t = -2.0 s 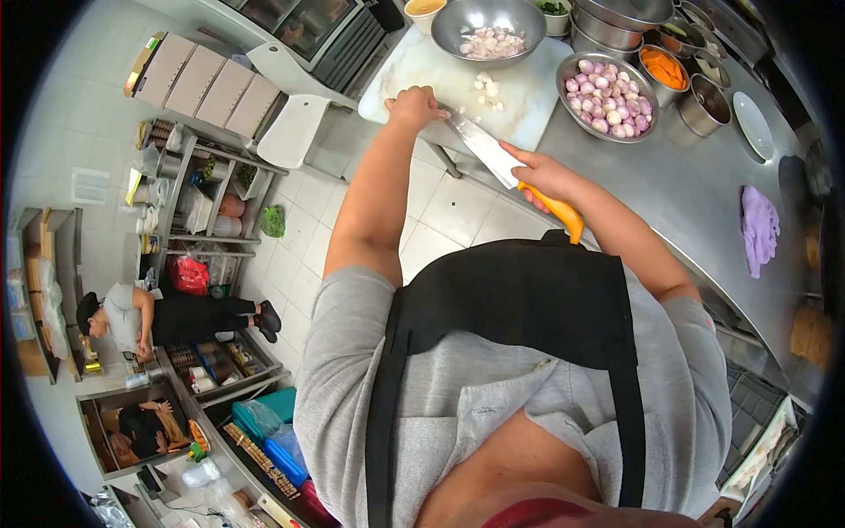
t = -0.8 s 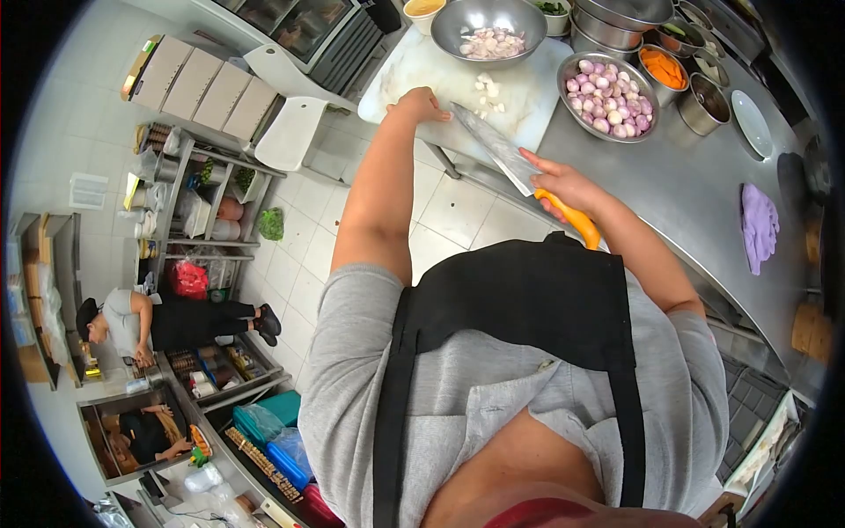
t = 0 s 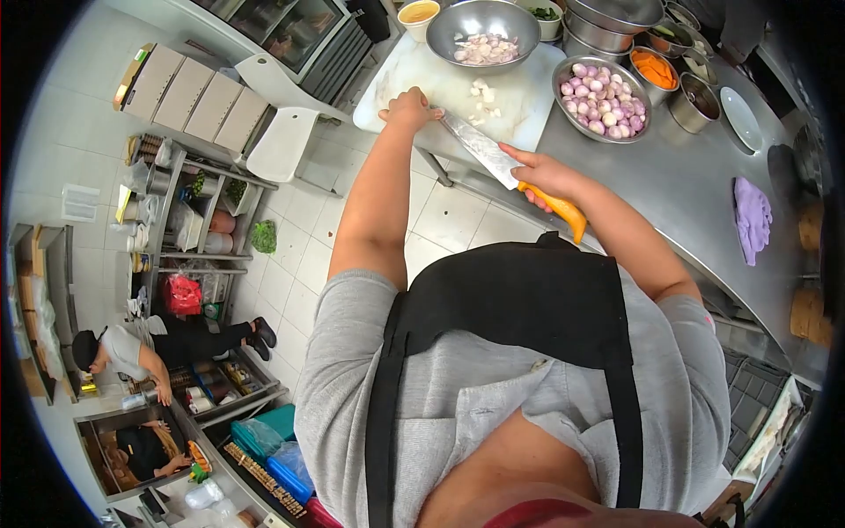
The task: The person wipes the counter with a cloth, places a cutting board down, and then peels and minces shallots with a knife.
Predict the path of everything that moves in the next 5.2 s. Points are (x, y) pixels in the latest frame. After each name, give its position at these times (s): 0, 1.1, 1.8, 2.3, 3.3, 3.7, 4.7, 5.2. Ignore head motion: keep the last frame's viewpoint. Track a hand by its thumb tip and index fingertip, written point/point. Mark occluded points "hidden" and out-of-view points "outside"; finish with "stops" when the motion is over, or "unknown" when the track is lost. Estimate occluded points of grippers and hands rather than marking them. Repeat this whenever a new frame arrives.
chef's knife with orange handle: (508, 170) (525, 174) (511, 172) (504, 173) (540, 174) (517, 168) (503, 171) (539, 169)
left hand: (443, 116)/(423, 105) (450, 123)/(436, 121) (449, 124)/(418, 110) (447, 125)/(418, 109) (441, 114)/(432, 108) (443, 116)/(428, 110) (446, 116)/(416, 107) (447, 104)/(435, 101)
right hand: (516, 170)/(503, 145) (533, 175)/(521, 150) (519, 174)/(509, 151) (511, 174)/(499, 148) (548, 178)/(533, 150) (524, 169)/(513, 146) (511, 171)/(499, 145) (552, 179)/(534, 145)

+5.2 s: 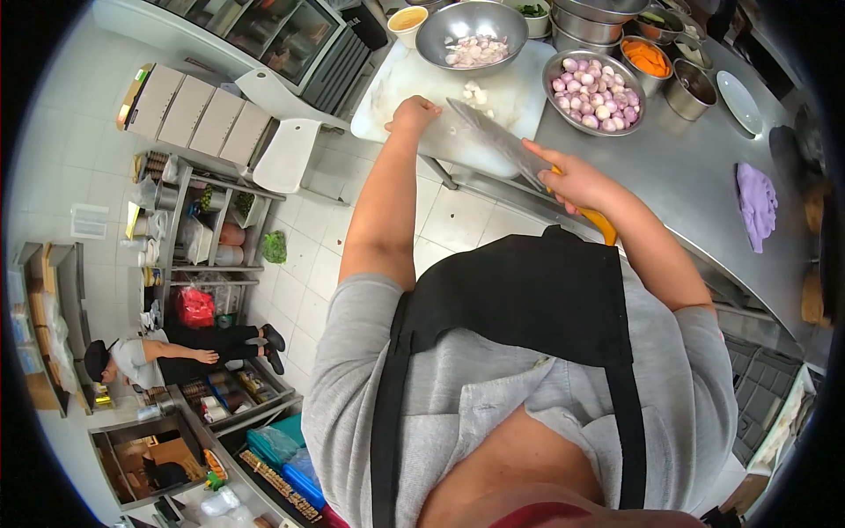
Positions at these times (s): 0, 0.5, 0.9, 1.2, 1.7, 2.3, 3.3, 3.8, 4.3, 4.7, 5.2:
chef's knife with orange handle: (532, 168) (532, 139) (559, 131) (521, 139) (538, 168) (478, 164) (706, 120) (678, 121) (548, 142) (526, 144) (530, 139)
chopped shallot pieces: (475, 95) (475, 95) (475, 95) (460, 117) (475, 123) (437, 115) hidden hidden hidden hidden hidden
left hand: (442, 108)/(429, 106) (489, 128)/(511, 113) (442, 116)/(450, 93) (407, 110)/(404, 95) (447, 101)/(433, 93) (440, 97)/(425, 89) (574, 68)/(583, 61) (565, 66)/(568, 53) (456, 103)/(451, 94) (441, 113)/(438, 105) (456, 108)/(448, 95)
right hand: (545, 177)/(525, 144) (567, 168)/(543, 141) (590, 168)/(572, 140) (551, 167)/(533, 141) (551, 177)/(546, 157) (490, 171)/(482, 152) (714, 150)/(710, 116) (686, 154)/(675, 135) (567, 162)/(563, 150) (545, 159)/(540, 151) (547, 157)/(543, 146)

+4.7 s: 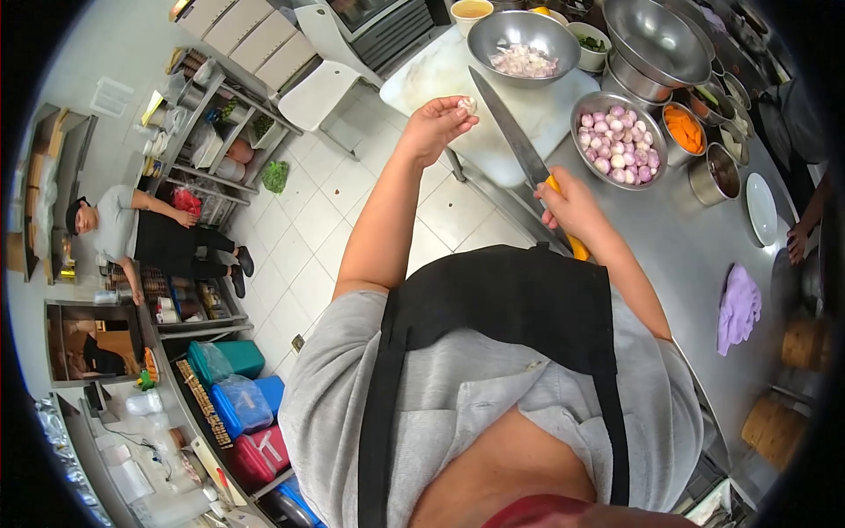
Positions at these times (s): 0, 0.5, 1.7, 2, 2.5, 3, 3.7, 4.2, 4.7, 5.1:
chef's knife with orange handle: (531, 162) (537, 159) (484, 132) (494, 135) (465, 156) (451, 154) (478, 154) (518, 159) stops
small pale purple shallot: (467, 106) (478, 105) (484, 140) (472, 146) (400, 142) (435, 157) (420, 141) (468, 113) stops
left hand: (463, 106)/(464, 98) (476, 106)/(474, 92) (479, 129)/(480, 127) (466, 139)/(470, 136) (396, 138)/(396, 129) (445, 163)/(432, 143) (417, 143)/(416, 130) (473, 112)/(466, 99) (470, 118)/(458, 107) (467, 119)/(459, 106)
right hand: (542, 183)/(542, 174) (545, 181)/(547, 170) (502, 165)/(496, 129) (496, 165)/(492, 136) (466, 183)/(461, 163) (455, 180)/(455, 151) (476, 177)/(484, 160) (525, 172)/(532, 162) (529, 180)/(517, 142) (535, 188)/(518, 149)

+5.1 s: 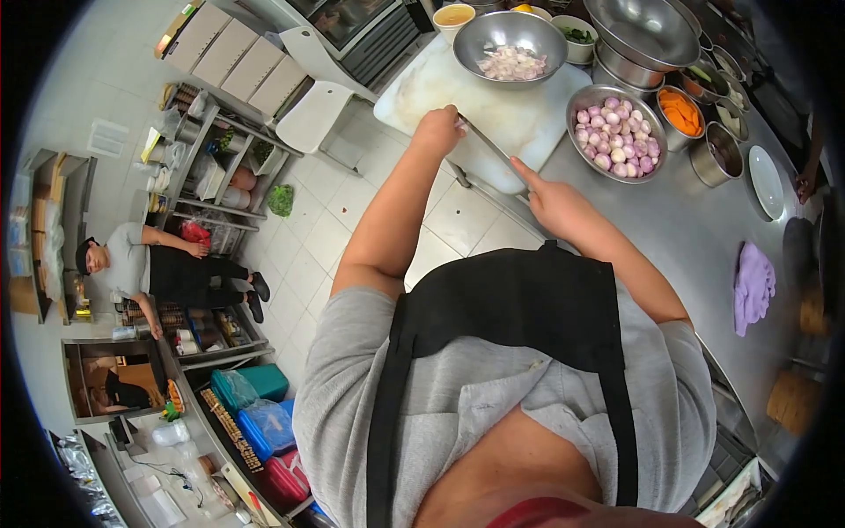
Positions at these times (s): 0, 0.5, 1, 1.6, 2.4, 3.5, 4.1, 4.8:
chef's knife with orange handle: (514, 169) (499, 153) (498, 157) (495, 156) (498, 159) (495, 160) (498, 165) (503, 172)
right hand: (538, 194)/(517, 156) (519, 177)/(499, 141) (522, 183)/(500, 143) (516, 178)/(493, 142) (518, 185)/(492, 148) (514, 181)/(490, 144) (514, 184)/(491, 147) (521, 194)/(500, 154)

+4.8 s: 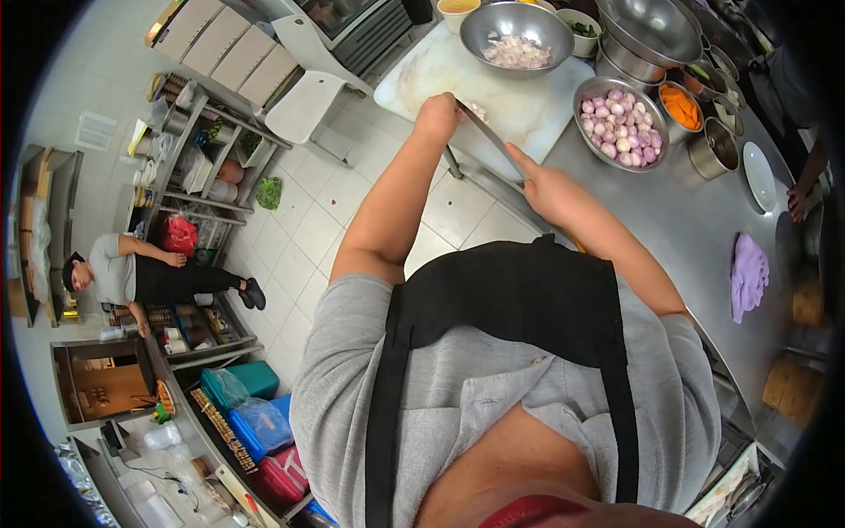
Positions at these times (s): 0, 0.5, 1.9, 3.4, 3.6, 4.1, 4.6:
chef's knife with orange handle: (514, 157) (508, 151) (518, 145) (528, 168) (530, 166) (531, 162) (527, 155)
left hand: (462, 111)/(455, 107) (461, 113)/(453, 107) (463, 121)/(472, 111) (472, 116)/(458, 108) stops
right hand: (532, 179)/(511, 139) (526, 173)/(503, 133) (541, 166)/(505, 131) (541, 186)/(521, 147) (543, 184)/(526, 144) (552, 190)/(533, 150) (549, 182)/(527, 141)

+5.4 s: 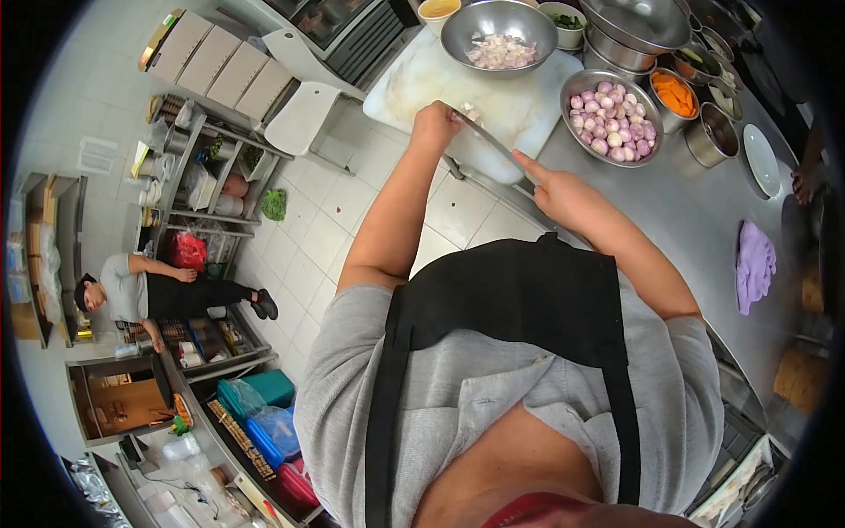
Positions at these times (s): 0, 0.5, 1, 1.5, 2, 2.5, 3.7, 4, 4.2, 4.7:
chef's knife with orange handle: (518, 162) (507, 152) (514, 165) (516, 162) (513, 161) (517, 165) (527, 182) (510, 175) (527, 168) (526, 187)
left hand: (462, 118)/(447, 114) (459, 118)/(449, 115) (459, 120)/(446, 115) (458, 121)/(445, 115) (456, 122)/(446, 113) (454, 120)/(444, 114) (452, 80)/(448, 81) (452, 85)/(449, 85) (458, 115)/(452, 112) (461, 125)/(441, 121)
right hand: (544, 188)/(518, 146) (526, 174)/(501, 137) (539, 192)/(513, 154) (541, 190)/(515, 149) (540, 187)/(513, 146) (542, 193)/(517, 151) (548, 204)/(527, 163) (523, 184)/(505, 151) (536, 178)/(523, 144) (541, 187)/(529, 163)

